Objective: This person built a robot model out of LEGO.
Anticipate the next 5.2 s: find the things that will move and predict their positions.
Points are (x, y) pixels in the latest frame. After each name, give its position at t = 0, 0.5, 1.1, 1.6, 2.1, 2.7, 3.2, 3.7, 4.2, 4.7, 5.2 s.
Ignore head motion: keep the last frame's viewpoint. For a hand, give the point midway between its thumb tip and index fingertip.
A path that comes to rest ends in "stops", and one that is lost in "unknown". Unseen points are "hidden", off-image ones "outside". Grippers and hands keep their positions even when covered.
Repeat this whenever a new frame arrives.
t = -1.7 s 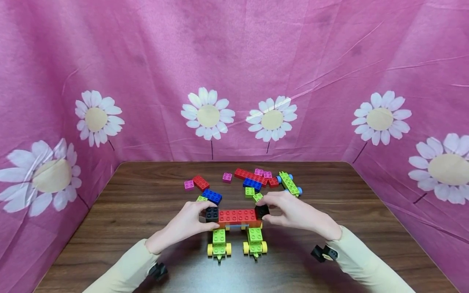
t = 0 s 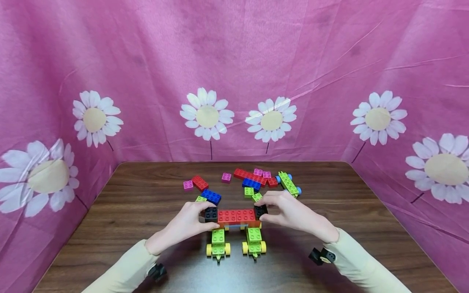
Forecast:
right hand: (263, 215) (262, 215) (263, 217) (263, 217) (265, 219) (267, 220) (269, 212) (267, 195) (264, 199) stops

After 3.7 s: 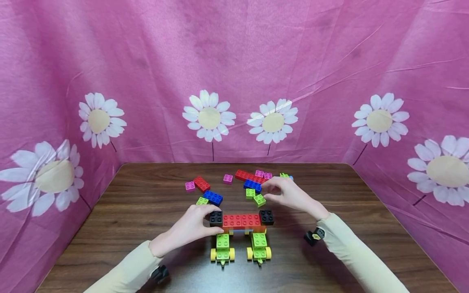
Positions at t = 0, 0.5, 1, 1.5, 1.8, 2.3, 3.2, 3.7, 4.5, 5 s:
lime green square brick: (259, 199) (259, 199) (260, 200) (259, 201) (260, 199) (256, 195) (245, 204) (239, 215) stops
right hand: (269, 196) (265, 200) (265, 202) (265, 203) (266, 201) (263, 197) (251, 208) (244, 219) (240, 221) (241, 222)

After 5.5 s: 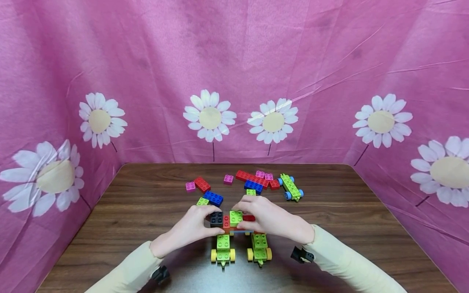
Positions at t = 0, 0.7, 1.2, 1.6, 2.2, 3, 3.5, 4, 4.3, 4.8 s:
right hand: (239, 223) (239, 223) (239, 222) (238, 224) (237, 222) (237, 221) (238, 222) (237, 222) (241, 211) (258, 185)

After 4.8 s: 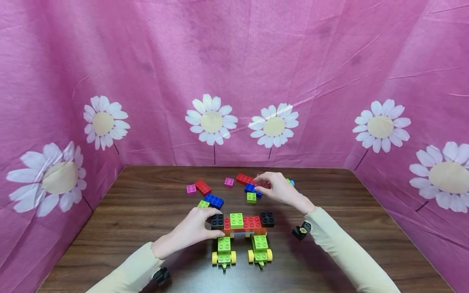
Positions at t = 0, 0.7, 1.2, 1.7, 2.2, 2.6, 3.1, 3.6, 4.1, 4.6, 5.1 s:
lime green square brick: (251, 197) (251, 198) (252, 203) (254, 205) (256, 199) (253, 197) (251, 210) (250, 217) stops
right hand: (259, 188) (256, 198) (256, 206) (257, 208) (260, 202) (258, 201) (254, 213) (253, 221) (252, 222) stops

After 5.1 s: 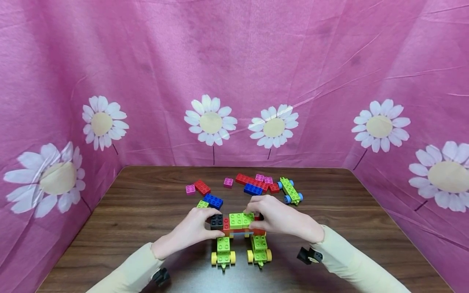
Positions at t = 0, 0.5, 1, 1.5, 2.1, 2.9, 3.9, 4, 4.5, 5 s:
lime green square brick: (236, 221) (236, 221) (236, 221) (236, 221) (236, 221) (236, 221) (233, 223) (232, 223) (226, 223) (226, 223)
lime green square brick: (248, 220) (248, 220) (248, 220) (248, 220) (248, 220) (248, 219) (245, 222) (244, 223) (239, 223) (239, 223)
left hand: (228, 230) (228, 229) (228, 229) (227, 229) (228, 229) (228, 230) (225, 231) (224, 232) (220, 230) (218, 231)
right hand: (251, 225) (250, 225) (250, 226) (251, 226) (250, 226) (251, 226) (247, 228) (247, 228) (248, 216) (246, 194)

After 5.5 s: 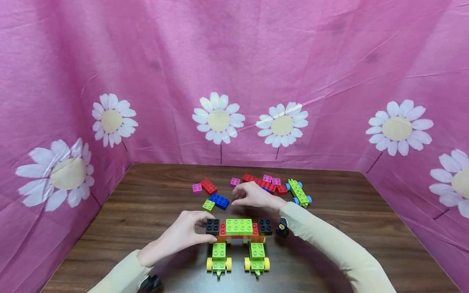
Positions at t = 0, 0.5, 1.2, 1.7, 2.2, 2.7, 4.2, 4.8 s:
blue rectangular brick: (220, 201) (220, 200) (228, 203) (231, 203) (235, 198) (238, 212) (238, 218) (239, 217)
right hand: (236, 202) (228, 206) (237, 208) (240, 206) (247, 203) (251, 216) (242, 221) (241, 221)

